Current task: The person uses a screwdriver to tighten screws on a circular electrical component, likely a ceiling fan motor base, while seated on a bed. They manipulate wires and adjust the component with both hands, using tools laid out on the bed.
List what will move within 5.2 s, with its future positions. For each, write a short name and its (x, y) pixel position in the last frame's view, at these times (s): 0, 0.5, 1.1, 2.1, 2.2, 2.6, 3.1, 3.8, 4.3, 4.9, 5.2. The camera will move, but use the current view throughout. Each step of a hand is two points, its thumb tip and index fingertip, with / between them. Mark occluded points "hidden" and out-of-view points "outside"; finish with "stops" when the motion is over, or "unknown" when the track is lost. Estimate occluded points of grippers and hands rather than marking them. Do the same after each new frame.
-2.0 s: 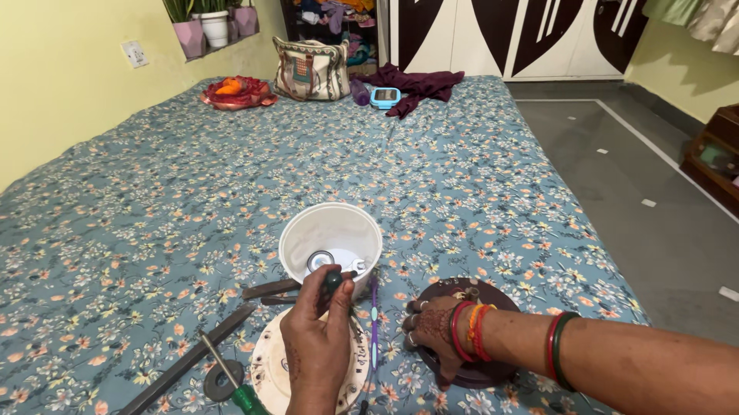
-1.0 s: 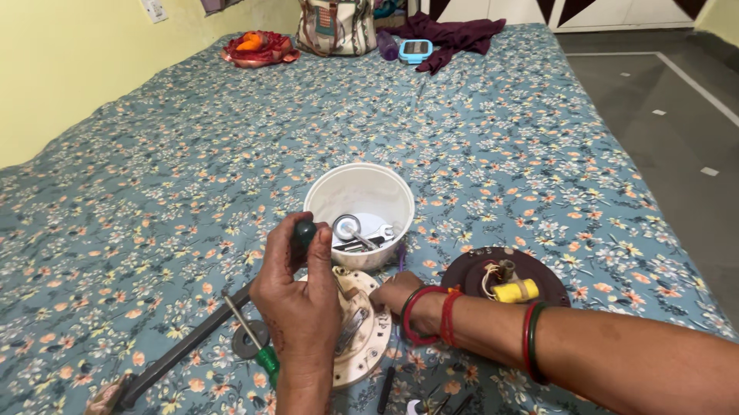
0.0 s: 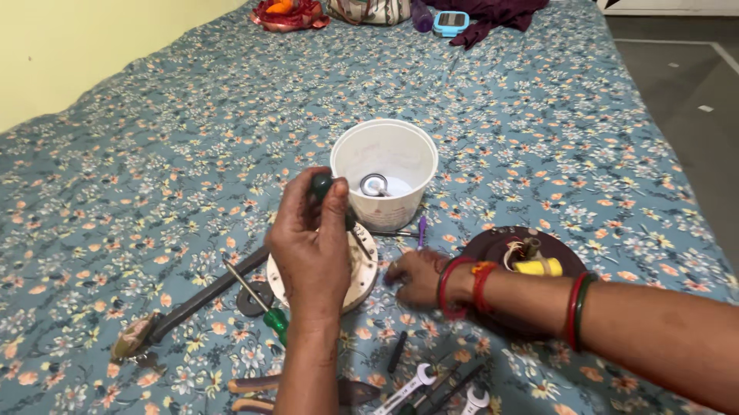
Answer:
dark brown fan motor with yellow capacitor: (523, 277) (528, 285) (527, 292) (534, 294) (535, 294) (547, 294) (541, 293) stops
slim green-handled screwdriver: (341, 211) (431, 230) (462, 251) (467, 253) (464, 251) (470, 251) (469, 247) (466, 243) (460, 253) stops
left hand: (343, 186)/(329, 173) (438, 215)/(425, 193) (474, 246)/(463, 224) (479, 251)/(471, 223) (476, 251)/(468, 226) (482, 255)/(474, 227) (482, 251)/(458, 229) (482, 241)/(458, 214) (459, 238)/(459, 214) stops
right hand: (404, 295)/(389, 280) (497, 288)/(492, 270) (504, 313)/(483, 273) (491, 306)/(459, 269) (474, 293)/(469, 274) (479, 282)/(463, 270) (473, 283)/(469, 271) (471, 279)/(459, 272) (469, 275)/(448, 262) (473, 281)/(450, 259) (471, 274)/(450, 262)

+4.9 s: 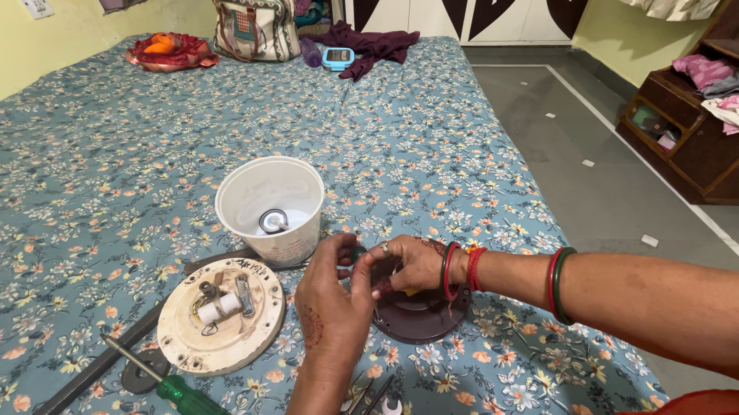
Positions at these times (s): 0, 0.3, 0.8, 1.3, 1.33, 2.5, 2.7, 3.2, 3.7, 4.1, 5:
right hand: (382, 294)/(359, 279) (380, 288)/(361, 280) (376, 292)/(356, 277) (375, 298)/(358, 278) (374, 297)/(357, 280) (370, 299)/(351, 279) (372, 298)/(357, 282) (369, 301)/(352, 279) (372, 294)/(356, 282) (375, 295)/(358, 283) (378, 289)/(365, 277)

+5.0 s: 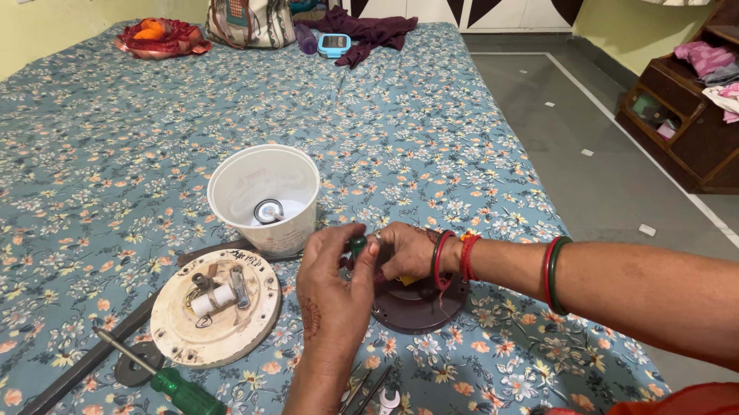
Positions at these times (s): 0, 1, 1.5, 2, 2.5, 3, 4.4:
slim green-handled screwdriver: (360, 254) (363, 253) (369, 257) (374, 252) (364, 253) (364, 253) (340, 257)
left hand: (371, 245)/(360, 227) (363, 248)/(361, 225) (367, 245)/(356, 232) (390, 256)/(368, 227) (362, 247)/(359, 226) (370, 253)/(351, 226) (346, 244)/(328, 228)
right hand: (375, 280)/(362, 268) (377, 284)/(359, 273) (373, 289)/(357, 277) (375, 281)/(361, 271) (384, 273)/(365, 274) (382, 285)/(354, 267) (387, 236)/(380, 237)

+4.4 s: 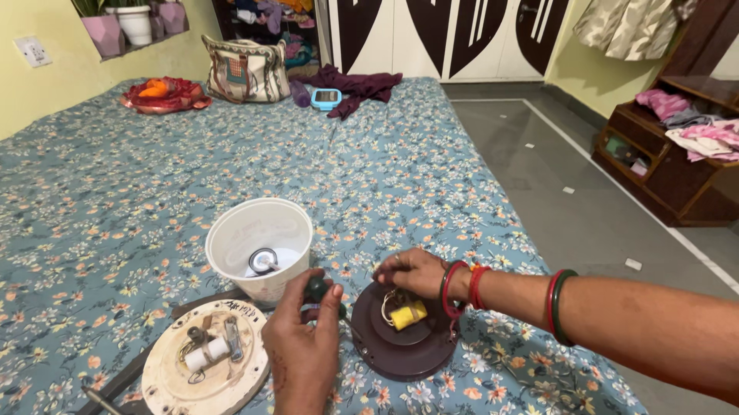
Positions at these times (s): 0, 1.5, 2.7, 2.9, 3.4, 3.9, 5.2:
slim green-handled screwdriver: (333, 303) (316, 303) (335, 299) (335, 298) (336, 298) (336, 300) (312, 343)
left hand: (338, 290)/(320, 274) (316, 285)/(300, 272) (334, 289)/(323, 280) (333, 287)/(322, 278) (336, 287)/(325, 279) (338, 289)/(328, 280) (307, 367)/(300, 370)
right hand: (378, 280)/(372, 280) (410, 304)/(394, 301) (402, 298)/(407, 284) (407, 299)/(405, 287) (412, 297)/(405, 290) (412, 294)/(402, 290) (407, 315)/(388, 286)

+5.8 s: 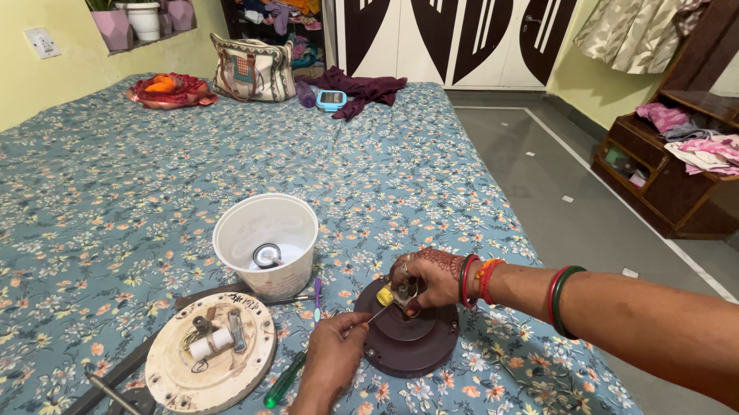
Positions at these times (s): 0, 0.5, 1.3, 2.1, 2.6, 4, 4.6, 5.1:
thin black-handled screwdriver: (363, 324) (369, 324) (382, 315) (385, 318) (381, 318) (378, 326) (368, 335) (369, 327)
left hand: (366, 325)/(370, 317) (371, 325)/(376, 318) (371, 338)/(378, 311) (378, 334)/(378, 328) (377, 330)/(377, 326) (381, 324)/(389, 327) (364, 333)/(379, 343) (369, 329)/(371, 334)
right hand: (407, 316)/(392, 291) (409, 315)/(393, 294) (410, 314)/(396, 295) (403, 315)/(372, 285) (403, 313)/(393, 315) (398, 312)/(392, 317) stops

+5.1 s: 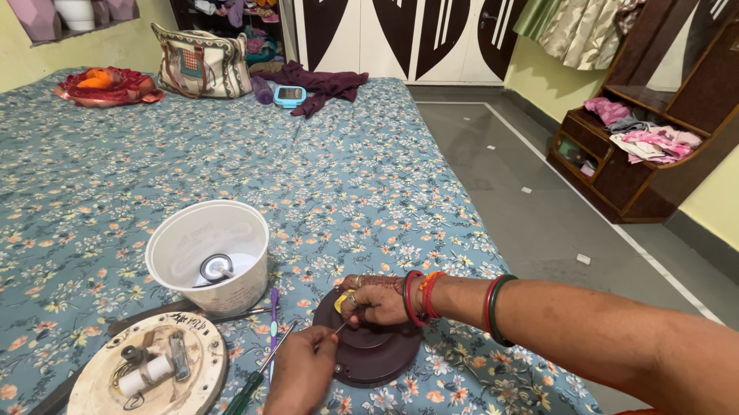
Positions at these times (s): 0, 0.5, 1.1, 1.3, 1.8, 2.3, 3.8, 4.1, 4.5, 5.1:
right hand: (367, 319)/(359, 326) (364, 320)/(357, 328) (369, 317)/(362, 325) (368, 317)/(358, 325) (363, 314)/(362, 321) (368, 305)/(329, 302) (370, 301)/(338, 299) stops

